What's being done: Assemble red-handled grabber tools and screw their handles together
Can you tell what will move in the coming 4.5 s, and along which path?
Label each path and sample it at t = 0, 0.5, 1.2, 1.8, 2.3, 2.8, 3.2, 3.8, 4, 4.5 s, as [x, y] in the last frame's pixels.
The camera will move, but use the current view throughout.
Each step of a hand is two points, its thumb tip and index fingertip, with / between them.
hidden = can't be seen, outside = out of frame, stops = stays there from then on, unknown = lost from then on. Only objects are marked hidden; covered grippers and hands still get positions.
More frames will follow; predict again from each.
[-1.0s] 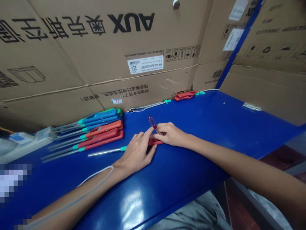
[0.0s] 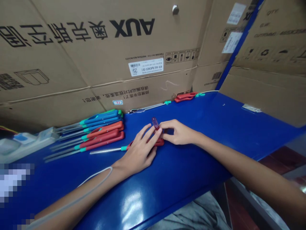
left hand: [154, 146]/[162, 129] [154, 146]/[161, 134] [154, 146]/[159, 134] [155, 148]/[163, 130] [156, 149]/[166, 134] [157, 149]/[165, 135] stops
right hand: [160, 135]/[158, 138] [160, 132]/[159, 135] [159, 133]/[162, 133] [160, 134]/[163, 136] [161, 130]/[154, 125] [159, 131]/[159, 126] stops

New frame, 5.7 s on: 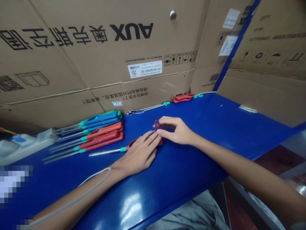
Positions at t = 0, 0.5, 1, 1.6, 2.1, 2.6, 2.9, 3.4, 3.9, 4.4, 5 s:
small purple-handled screwdriver: [157, 127] [159, 126] [159, 126] [166, 113] [162, 117] [166, 119] [166, 131] [166, 135] [165, 136] stops
left hand: [155, 150]/[163, 138] [155, 150]/[164, 136] [155, 151]/[165, 136] [155, 150]/[165, 140] [155, 150]/[164, 141] [155, 150]/[164, 141] [157, 152]/[165, 147] stops
right hand: [157, 131]/[155, 130] [157, 131]/[160, 128] [158, 130]/[158, 126] [162, 116]/[167, 115] [159, 122]/[163, 120] [166, 122]/[166, 122] [164, 138]/[161, 139] [162, 140]/[162, 144] [163, 142]/[163, 144] stops

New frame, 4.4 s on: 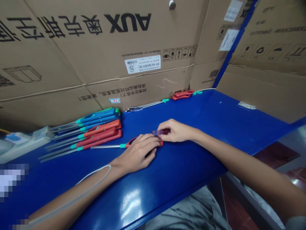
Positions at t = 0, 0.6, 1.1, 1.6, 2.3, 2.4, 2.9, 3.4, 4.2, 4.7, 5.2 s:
small purple-handled screwdriver: [164, 132] [162, 134] [164, 130] [166, 123] [167, 118] [166, 118] [166, 120] [164, 122] [168, 119] stops
left hand: [156, 149]/[163, 146] [156, 149]/[163, 146] [156, 150]/[164, 146] [153, 144]/[153, 143] [153, 144]/[156, 142] [153, 145]/[156, 142] [153, 144]/[155, 143] [153, 144]/[155, 144] [152, 142]/[151, 137] [152, 142]/[151, 136] [149, 144]/[153, 134]
right hand: [162, 138]/[161, 140] [162, 138]/[163, 142] [162, 135]/[162, 136] [157, 125]/[169, 127] [159, 117]/[168, 124] [158, 120]/[164, 125] [158, 122]/[163, 127] [156, 124]/[159, 128] [160, 120]/[166, 127] [160, 121]/[166, 127] [158, 122]/[163, 128]

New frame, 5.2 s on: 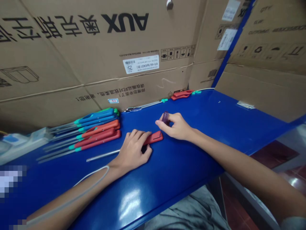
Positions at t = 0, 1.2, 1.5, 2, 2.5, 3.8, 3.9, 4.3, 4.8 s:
red long-nozzle lighter tool: [139, 142] [141, 143] [140, 142] [96, 128] [108, 150] [113, 156] stops
small purple-handled screwdriver: [164, 121] [156, 129] [154, 129] [161, 122] [159, 124] stops
left hand: [148, 144]/[151, 134] [148, 141]/[153, 136] [150, 143]/[151, 138] [99, 135]/[102, 129] [107, 158]/[114, 144] [96, 145]/[90, 142] [97, 145]/[90, 143] [97, 143]/[91, 143] [102, 142]/[95, 142]
right hand: [157, 122]/[162, 128] [153, 144]/[152, 135] [154, 141]/[152, 136] [157, 127]/[157, 130] [157, 129]/[157, 132] stops

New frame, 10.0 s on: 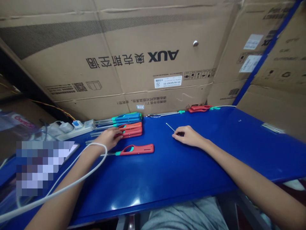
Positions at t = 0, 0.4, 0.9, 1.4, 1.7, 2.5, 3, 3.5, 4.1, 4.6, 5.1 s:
red long-nozzle lighter tool: [134, 150] [134, 151] [132, 147] [125, 130] stops
left hand: [123, 136]/[124, 135] [131, 156]/[127, 149] [128, 151]/[125, 149] [121, 133]/[119, 133] [122, 134]/[119, 134] [123, 137]/[121, 134] [123, 136]/[122, 135] [122, 135]/[121, 134] [122, 134]/[121, 133] [122, 134]/[122, 133] [122, 137]/[120, 132]

